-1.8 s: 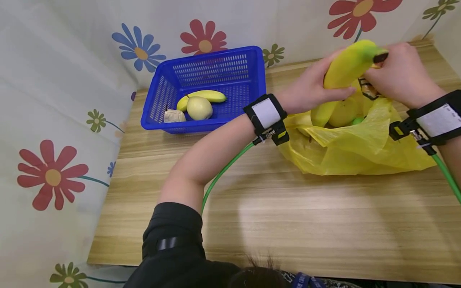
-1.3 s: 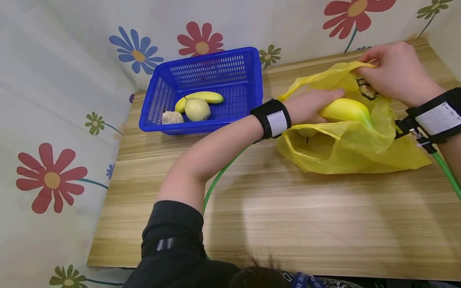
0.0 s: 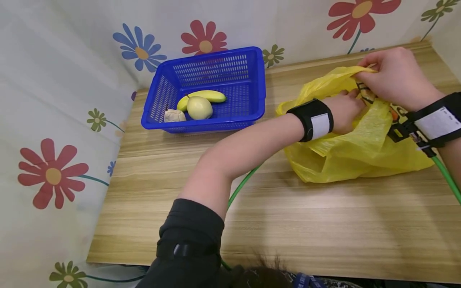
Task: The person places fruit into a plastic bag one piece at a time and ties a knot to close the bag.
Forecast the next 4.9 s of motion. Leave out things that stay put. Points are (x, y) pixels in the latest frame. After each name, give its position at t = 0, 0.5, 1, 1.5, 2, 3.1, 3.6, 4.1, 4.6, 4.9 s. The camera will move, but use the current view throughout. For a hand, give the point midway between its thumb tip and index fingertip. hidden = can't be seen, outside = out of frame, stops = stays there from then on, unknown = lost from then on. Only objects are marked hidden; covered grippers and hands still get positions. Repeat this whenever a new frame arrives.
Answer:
pale yellow pear: (200, 108) (200, 108) (200, 108) (200, 108) (204, 109) (206, 109) (209, 79) (244, 64) (314, 99) (337, 110)
left hand: (360, 116) (332, 121) (258, 83) (215, 88) (217, 105) (213, 109) (218, 84) (255, 72) (324, 106) (344, 117)

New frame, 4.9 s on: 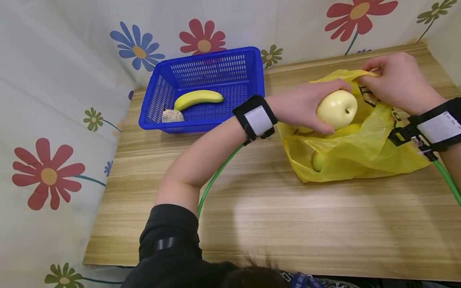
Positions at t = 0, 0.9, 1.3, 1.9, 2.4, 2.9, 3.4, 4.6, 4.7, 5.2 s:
pale yellow pear: (336, 110) (362, 113) (371, 114) stops
yellow banana: (198, 97) (198, 97) (198, 97) (198, 97) (198, 97) (198, 97) (211, 93) (204, 70) (203, 65) (228, 32)
left hand: (343, 116) (359, 121) (360, 118) (313, 98) (242, 68) (211, 86) (215, 95) (208, 75) (207, 70) (233, 41)

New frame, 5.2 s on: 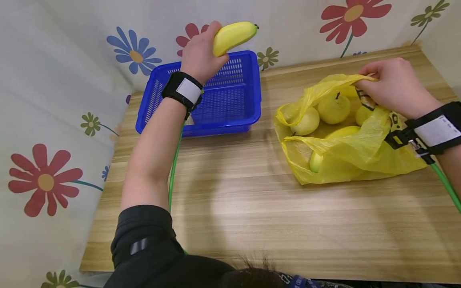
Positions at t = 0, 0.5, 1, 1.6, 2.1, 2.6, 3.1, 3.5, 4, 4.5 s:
yellow banana: (222, 41) (289, 100) (323, 130) hidden hidden (330, 130) (322, 135) stops
left hand: (229, 46) (297, 98) (331, 128) (345, 109) (341, 117) (344, 124) (310, 122) (232, 81) (194, 96) (195, 114)

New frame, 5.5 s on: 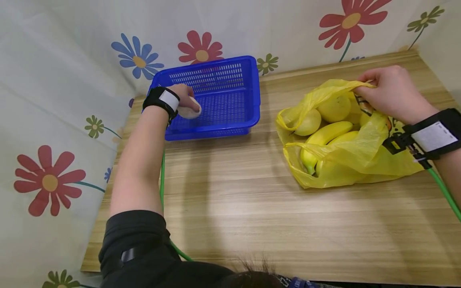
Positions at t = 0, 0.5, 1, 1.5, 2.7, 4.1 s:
cream-white steamed bun: (189, 108) (209, 70) (304, 113) (343, 133) (334, 140) (334, 140)
left hand: (200, 105) (217, 68) (312, 110) (350, 127) (301, 117) (291, 106)
right hand: (355, 87) (354, 88) (353, 90) (352, 91) (355, 91) (345, 97)

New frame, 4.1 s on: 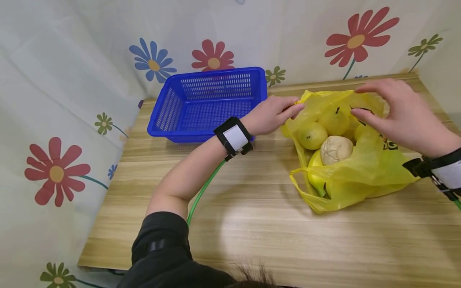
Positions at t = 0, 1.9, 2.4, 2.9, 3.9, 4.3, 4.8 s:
yellow plastic bag: (349, 152) (358, 127) (344, 118) (340, 118) (336, 130) (333, 131) (329, 127)
left hand: (298, 114) (282, 50) (286, 40) (322, 63) (333, 65) (329, 59) (296, 49)

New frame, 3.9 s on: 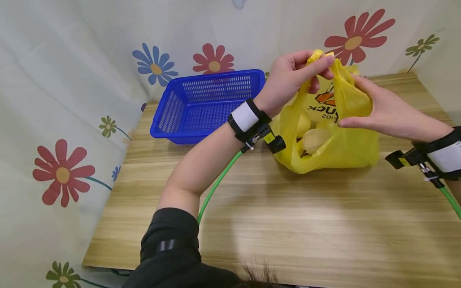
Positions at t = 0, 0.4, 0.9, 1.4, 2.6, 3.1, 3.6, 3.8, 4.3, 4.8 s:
yellow plastic bag: (333, 130) (330, 130) (326, 126) (328, 128) (333, 125) (332, 133) (327, 143) (325, 145) (323, 145) (314, 146)
left hand: (328, 67) (324, 61) (292, 51) (278, 97) (291, 87) (296, 88) (305, 99) (305, 98) (317, 97) (343, 92)
right hand: (340, 98) (330, 111) (358, 91) (364, 91) (388, 80) (382, 74) (361, 84) (353, 88) (341, 93) (318, 104)

